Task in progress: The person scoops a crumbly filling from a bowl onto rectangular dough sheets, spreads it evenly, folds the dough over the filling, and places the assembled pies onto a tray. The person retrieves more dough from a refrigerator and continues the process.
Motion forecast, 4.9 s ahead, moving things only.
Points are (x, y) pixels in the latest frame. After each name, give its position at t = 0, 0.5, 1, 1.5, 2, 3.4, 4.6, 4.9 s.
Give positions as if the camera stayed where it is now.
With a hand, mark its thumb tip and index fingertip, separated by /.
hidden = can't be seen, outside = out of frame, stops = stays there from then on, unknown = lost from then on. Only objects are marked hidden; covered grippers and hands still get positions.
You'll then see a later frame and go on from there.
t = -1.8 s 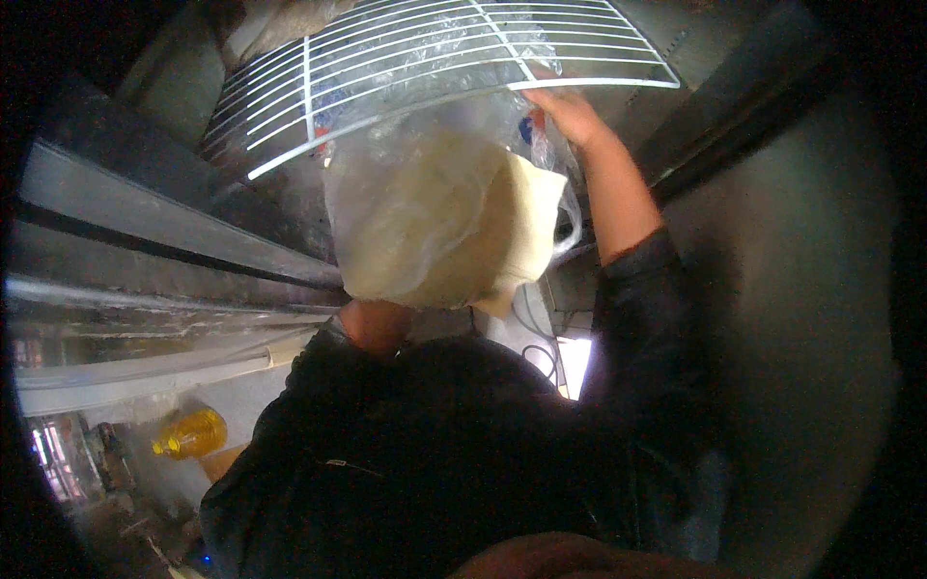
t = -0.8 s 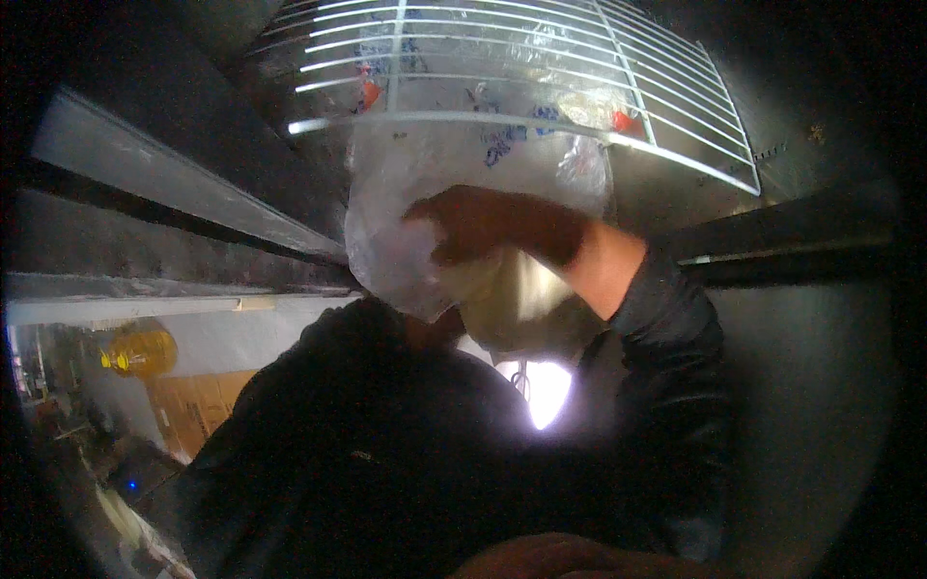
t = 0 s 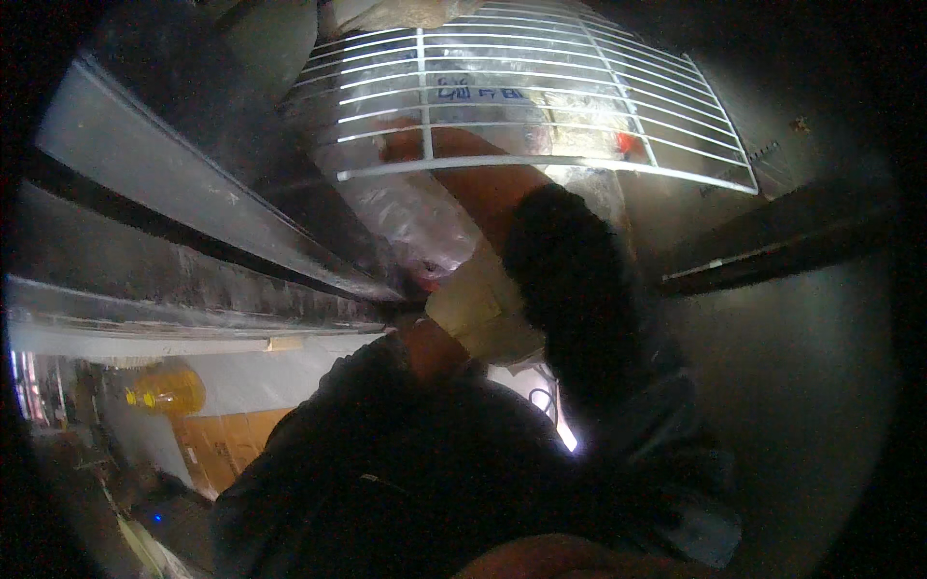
stack of dough sheets: (485, 304) (528, 305) (500, 388) (220, 536) (195, 567) (157, 559) outside outside
clear plastic bag: (413, 195) (451, 207) (451, 207) (451, 207) hidden hidden hidden hidden
left hand: (569, 308)/(563, 298) (583, 329)/(576, 319) (568, 407)/(561, 390) (226, 538)/(223, 524) (189, 569)/(183, 562) (143, 558)/(142, 559) outside outside
right hand: (409, 178)/(405, 157) (620, 225)/(602, 218) (590, 299)/(541, 283) (306, 460)/(261, 459) (203, 542)/(193, 536) (153, 534)/(153, 536) outside (196, 573)/(200, 570)

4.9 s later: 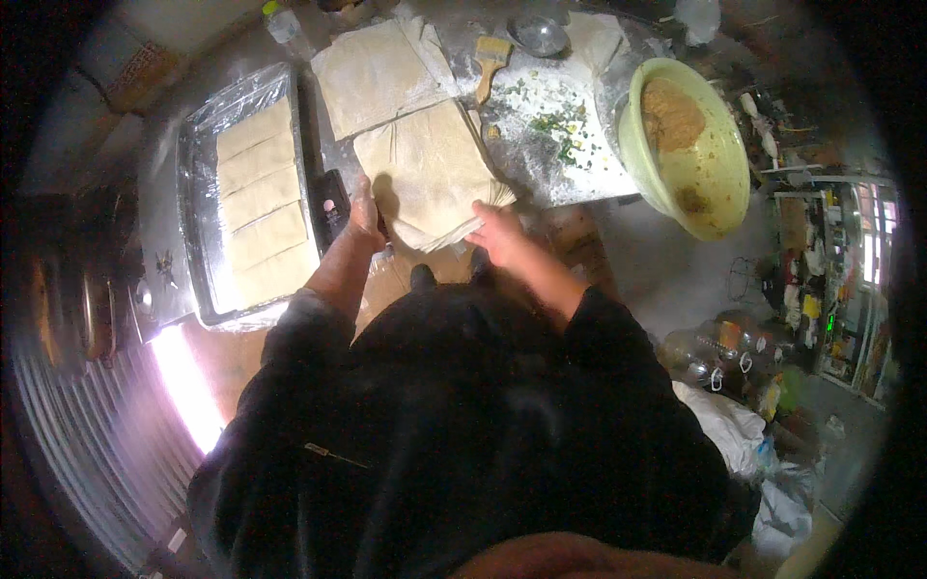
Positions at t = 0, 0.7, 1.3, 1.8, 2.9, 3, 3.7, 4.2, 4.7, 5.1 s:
stack of dough sheets: (430, 174) (426, 180) (423, 181) (426, 183) (418, 165) (419, 155) (420, 164) stops
left hand: (368, 180)/(391, 184) (407, 229)/(410, 226) (407, 224)/(407, 220) (411, 229)/(400, 220) (382, 168)/(382, 178) (373, 149)/(379, 157) (387, 220)/(366, 211) (412, 241)/(411, 204) (410, 242)/(409, 206) (413, 221)/(407, 186)
right hand: (473, 202)/(471, 203) (489, 125)/(505, 116) (467, 181)/(477, 185) (472, 176)/(485, 180) (454, 136)/(450, 141) (450, 118)/(445, 124) (477, 188)/(484, 177) (483, 209)/(471, 193) (466, 200)/(461, 182) (484, 216)/(469, 205)

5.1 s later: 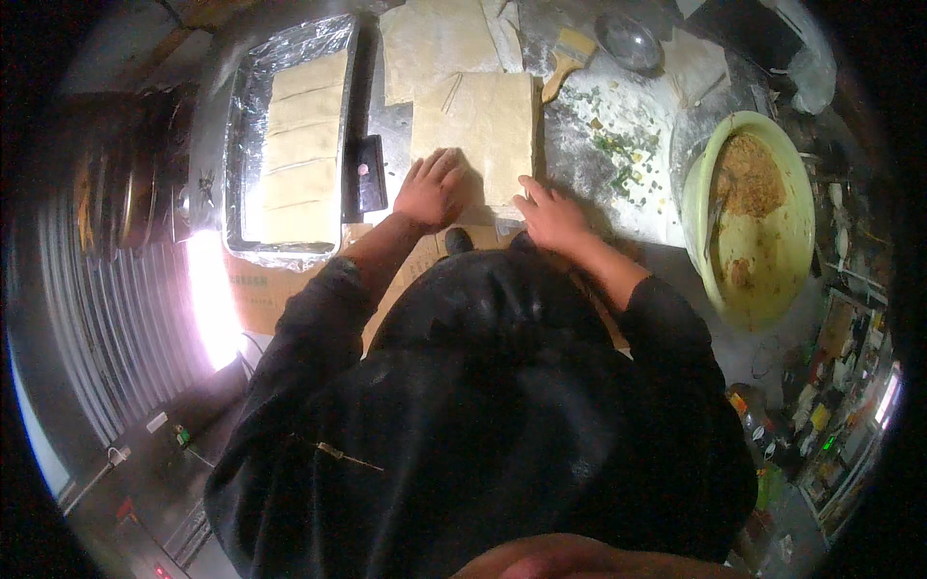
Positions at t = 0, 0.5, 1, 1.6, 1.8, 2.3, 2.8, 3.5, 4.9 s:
single dough sheet: hidden hidden hidden hidden hidden (485, 124) (482, 137) (485, 120) (478, 45)
left hand: (458, 201)/(462, 164) (456, 118)/(461, 94) (432, 78)/(432, 69) unknown
right hand: (530, 217)/(519, 200) (536, 227)/(531, 203) (533, 228)/(534, 206) (535, 216)/(534, 197) (536, 211)/(536, 197) (527, 154)/(531, 149) (517, 189)/(518, 176) (520, 195)/(539, 141) (524, 14)/outside

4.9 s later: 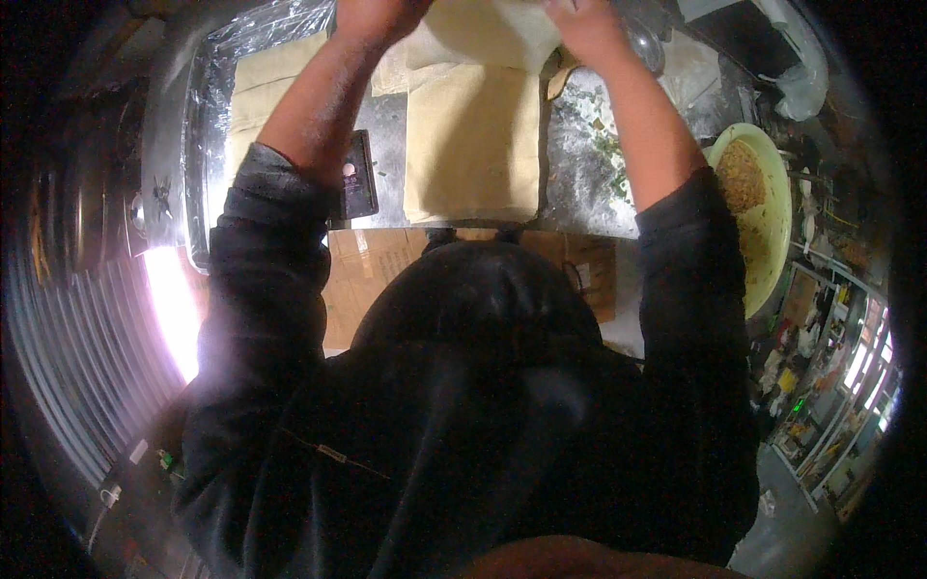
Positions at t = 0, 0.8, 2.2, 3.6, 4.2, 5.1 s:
single dough sheet: (478, 32) (431, 23) stops
metal ladle: hidden hidden (716, 198) (711, 210) (698, 207) (712, 222)
left hand: outside (446, 193)/(445, 174) (472, 202)/(462, 192) (440, 155)/(436, 169) (434, 164)/(427, 169) (429, 174)/(421, 163)
right hand: (544, 7)/outside (523, 190)/(516, 175) (709, 240)/(718, 221) (692, 239)/(690, 224) (700, 257)/(696, 235) (714, 285)/(714, 267)

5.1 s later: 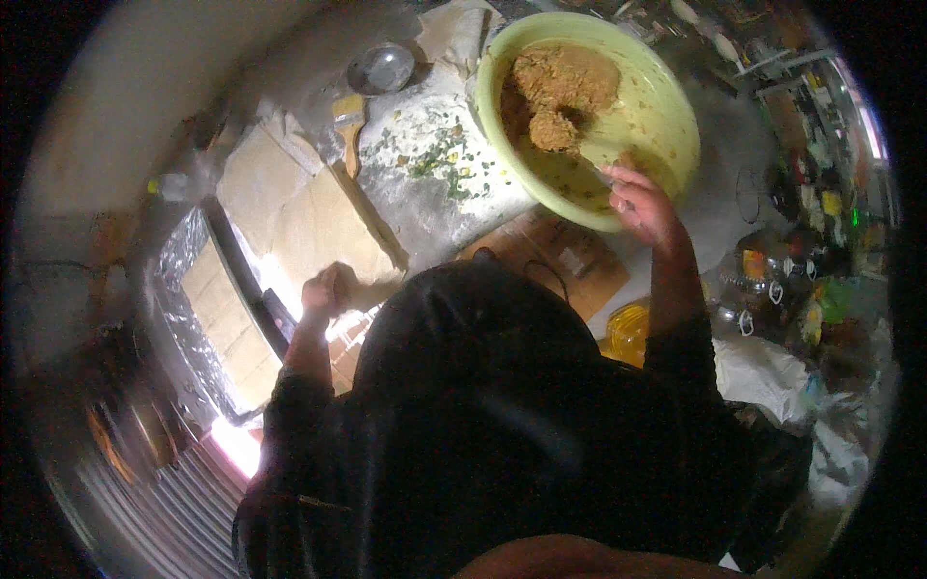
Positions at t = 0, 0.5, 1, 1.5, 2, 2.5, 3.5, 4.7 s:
metal ladle: (565, 142) (387, 191) (337, 231) (323, 253) (309, 260) (315, 261) (307, 223) (309, 226)
left hand: (343, 282)/(337, 277) (351, 266)/(358, 265) (353, 299)/(352, 294) stops
right hand: (619, 196)/(606, 179) (480, 230)/(454, 208) (399, 268)/(379, 246) (383, 275)/(370, 256) (359, 268)/(354, 250) (370, 273)/(362, 257) (347, 228)/(347, 217) (358, 251)/(349, 230)

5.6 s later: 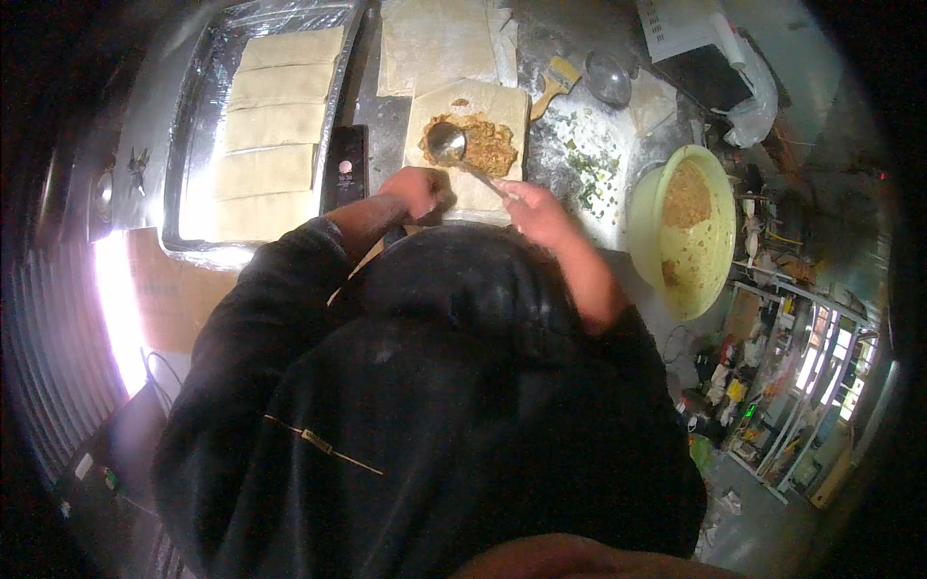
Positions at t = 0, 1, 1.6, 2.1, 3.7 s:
metal ladle: (455, 149) (516, 131) (444, 139) (447, 155) (610, 160)
left hand: (449, 196)/(438, 195) (447, 196)/(437, 198) (444, 200)/(438, 198) (441, 207)/(437, 197) (440, 212)/(427, 198)
right hand: (513, 202)/(506, 185) (537, 213)/(534, 182) (495, 187)/(492, 169) (498, 208)/(492, 185) (615, 244)/(614, 218)

